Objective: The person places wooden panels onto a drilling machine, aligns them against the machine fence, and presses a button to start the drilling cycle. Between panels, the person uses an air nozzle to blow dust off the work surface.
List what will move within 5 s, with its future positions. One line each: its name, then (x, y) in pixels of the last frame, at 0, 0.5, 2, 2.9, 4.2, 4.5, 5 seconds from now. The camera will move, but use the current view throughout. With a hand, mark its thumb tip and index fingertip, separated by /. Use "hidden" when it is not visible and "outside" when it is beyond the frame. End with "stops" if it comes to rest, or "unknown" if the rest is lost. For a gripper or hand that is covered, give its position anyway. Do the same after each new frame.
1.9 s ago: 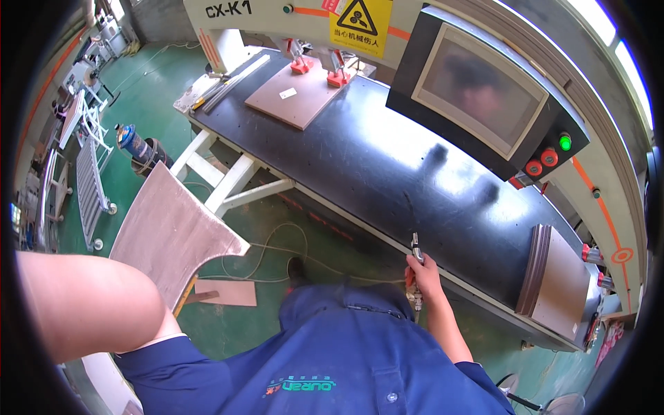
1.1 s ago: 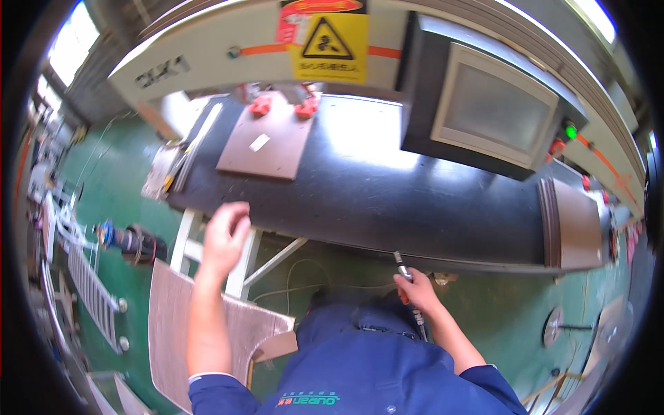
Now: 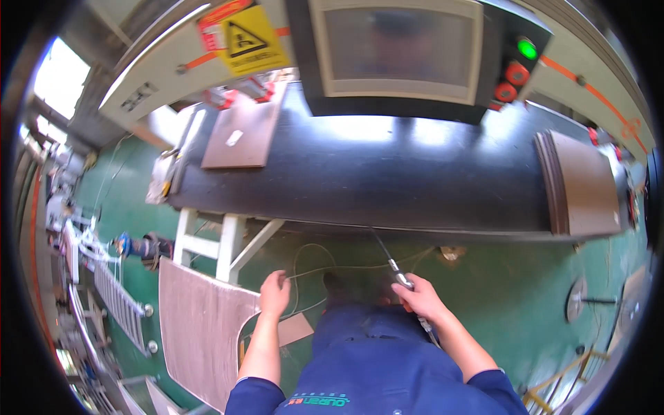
metal air blow gun with long nozzle: (402, 279) (384, 281) (402, 254) (416, 257) (399, 269) (395, 283) (432, 287)
small brown drilled panel with white label: (243, 130) (243, 130) (316, 205) (246, 200) (219, 200) (238, 218) (261, 228)
left hand: (288, 281)/(283, 273) (270, 192)/(257, 181) (304, 227)/(311, 223) (225, 238)/(229, 222) (216, 262)/(217, 238) (223, 284)/(223, 263) (208, 266)/(210, 241)
right hand: (395, 286)/(402, 293) (377, 289)/(389, 294) (391, 266)/(395, 268) (403, 270)/(406, 268) (387, 282)/(391, 282) (383, 291)/(387, 292) (420, 297)/(422, 296)

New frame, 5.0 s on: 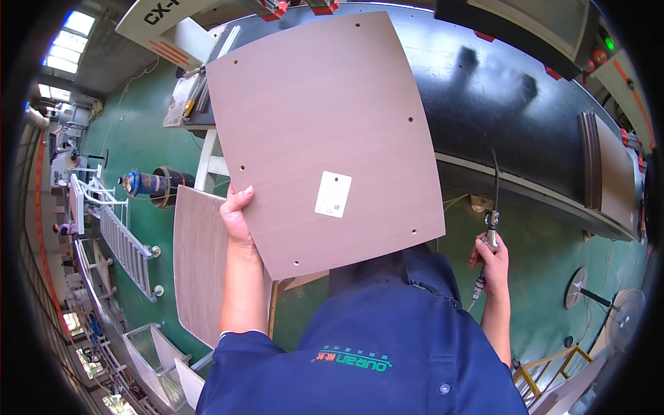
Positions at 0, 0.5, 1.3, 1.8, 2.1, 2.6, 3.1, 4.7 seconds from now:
metal air blow gun with long nozzle: (491, 231) (512, 254) (560, 288) (568, 295) (558, 296) (572, 276) (586, 264) (603, 249)
small brown drilled panel with white label: (327, 143) (384, 196) (509, 229) (544, 213) (554, 221) (566, 219) (573, 203) (607, 188)
left hand: (250, 191)/(252, 161) (307, 247)/(309, 212) (443, 198)/(458, 194) (499, 178)/(508, 175) (526, 198)/(532, 180) (545, 212)/(549, 191) (565, 189)/(560, 173) (568, 200)/(565, 183)
right hand: (478, 240)/(479, 240) (500, 264)/(499, 262) (549, 293)/(550, 288) (552, 292)/(559, 293) (545, 285)/(555, 286) (559, 272)/(569, 261) (575, 259)/(582, 259) (600, 238)/(600, 243)

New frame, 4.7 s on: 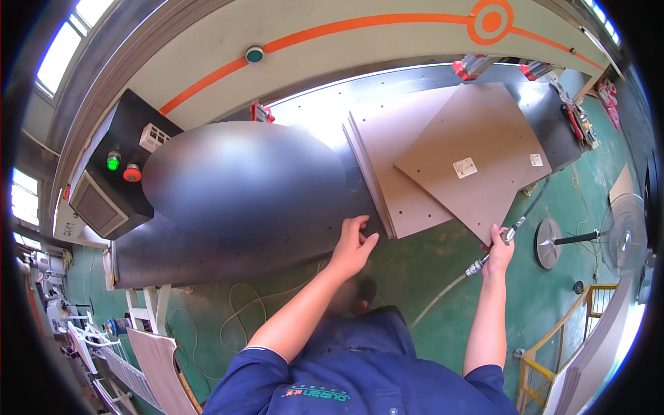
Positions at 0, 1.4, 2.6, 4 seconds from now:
metal air blow gun with long nozzle: (508, 234) (433, 353) hidden hidden
small brown drilled panel with white label: (475, 156) (444, 155) (438, 183) (445, 180)
long brown panel with corner label: (436, 156) (436, 156) (467, 163) (478, 166)
left hand: (374, 237)/(366, 218) (349, 258)/(354, 264) (361, 208)/(358, 213) (384, 193)/(366, 201)
right hand: (494, 225)/(498, 231) (425, 355)/(425, 356) (530, 164)/(526, 161) (539, 172)/(532, 169)

